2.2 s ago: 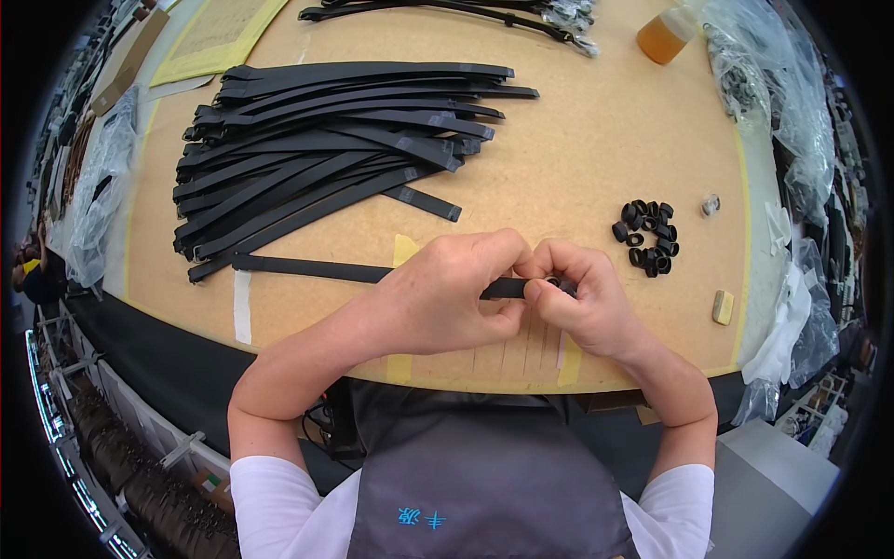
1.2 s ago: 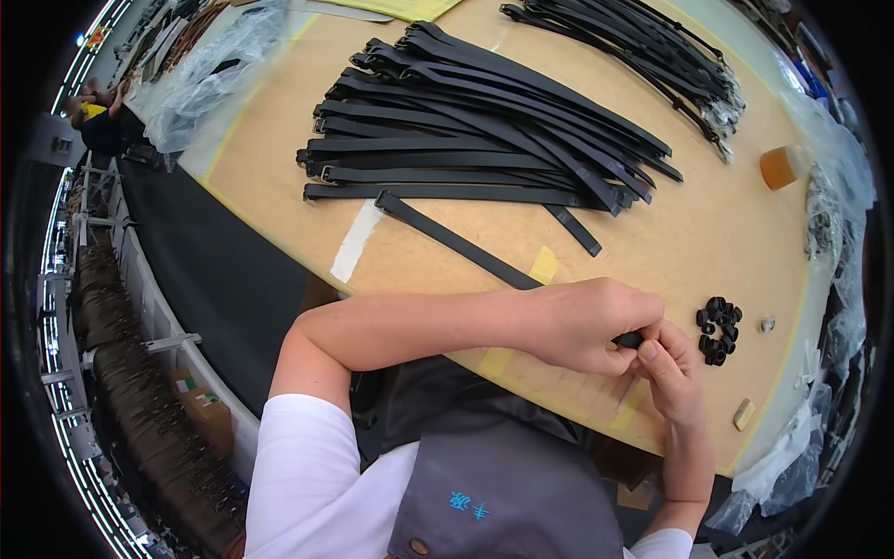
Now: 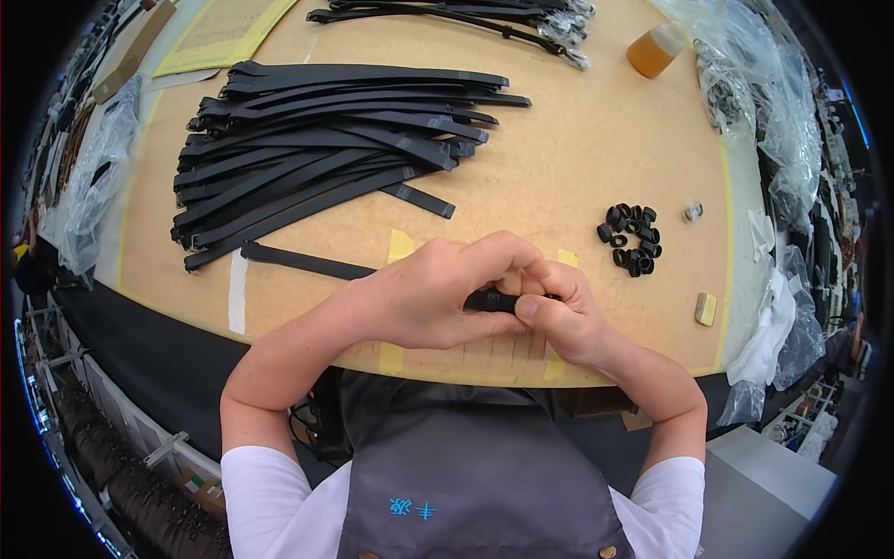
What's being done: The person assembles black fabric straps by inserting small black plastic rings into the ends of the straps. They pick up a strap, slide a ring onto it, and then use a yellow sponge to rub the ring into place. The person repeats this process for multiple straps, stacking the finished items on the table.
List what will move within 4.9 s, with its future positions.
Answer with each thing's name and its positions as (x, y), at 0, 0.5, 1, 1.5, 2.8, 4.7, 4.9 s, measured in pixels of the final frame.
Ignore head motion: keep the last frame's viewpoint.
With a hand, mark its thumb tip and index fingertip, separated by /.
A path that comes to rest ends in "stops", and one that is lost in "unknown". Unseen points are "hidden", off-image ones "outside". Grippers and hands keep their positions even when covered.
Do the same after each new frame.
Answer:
black strap with buckle and clasp: (369, 275) (433, 288) (420, 272) (426, 13) (444, 35) stops
black strap with buckle: hidden hidden hidden hidden (394, 63) (381, 241) (377, 243)
left hand: (511, 324)/(534, 271) (461, 327)/(495, 271) (449, 307)/(465, 237) (345, 10)/outside (376, 75)/(384, 54) (513, 251)/(519, 226) (515, 253)/(525, 227)
right hand: (522, 302)/(483, 290) (526, 319)/(496, 330) (536, 296)/(537, 306) (550, 37)/(554, 47) (521, 59)/(527, 67) (617, 226)/(622, 216) (610, 222)/(609, 210)

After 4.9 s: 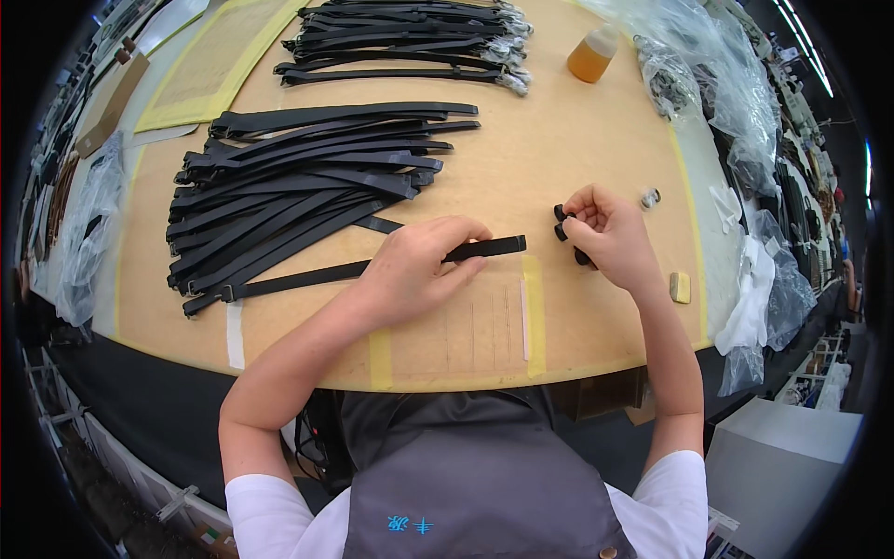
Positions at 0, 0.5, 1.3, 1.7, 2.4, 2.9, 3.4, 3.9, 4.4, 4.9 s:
black strap with buckle: (356, 270) (350, 261) (353, 271) (357, 276) (334, 270) (344, 274) (344, 271) (343, 285) stops
small black ring: (567, 219) (513, 209) (487, 239) (466, 240) (424, 242) (455, 253) (469, 265) (481, 276) (476, 280) (474, 282)
plastic-wrapped metal clasp: (650, 198) (650, 198) (650, 198) (649, 206) (513, 227) (484, 256) (492, 285) (509, 293) stops
left hand: (480, 264)/(485, 239) (468, 249)/(479, 225) (477, 259)/(483, 223) (473, 264)/(481, 237) (467, 254)/(468, 222) (470, 268)/(467, 243) (469, 290)/(471, 275) stops
right hand: (567, 222)/(565, 212) (529, 203)/(514, 202) (490, 243)/(481, 230) (646, 186)/(663, 190) (522, 243)/(530, 216) (502, 264)/(498, 239) (494, 278)/(480, 273) (485, 272)/(486, 280) stops

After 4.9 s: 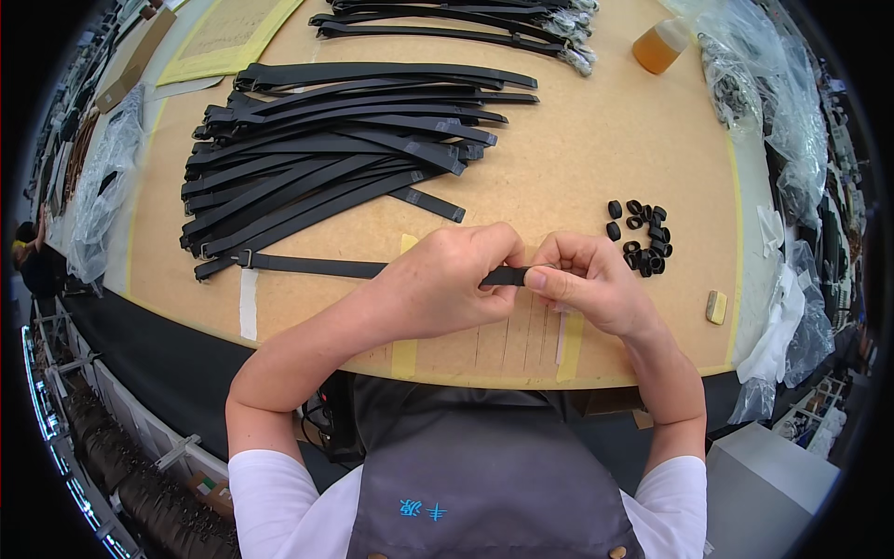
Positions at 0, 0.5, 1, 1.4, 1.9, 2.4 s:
black strap with buckle: (374, 271) (379, 271) (384, 272) (364, 274) (376, 284) (409, 209)
small black ring: (518, 277) hidden hidden hidden hidden (462, 211)
plastic-wrapped metal clasp: (555, 302) (551, 276) (557, 285) (542, 276) (542, 304) (637, 223)
left hand: (505, 284)/(511, 263) (507, 287)/(519, 265) (493, 300)/(534, 262) (512, 293)/(514, 279) (524, 316)/(501, 315) (343, 211)/(342, 191)
right hand: (530, 276)/(534, 282) (525, 280)/(528, 283) (520, 291)/(524, 289) (530, 292)/(530, 287) (534, 321)/(523, 315) (595, 225)/(604, 240)

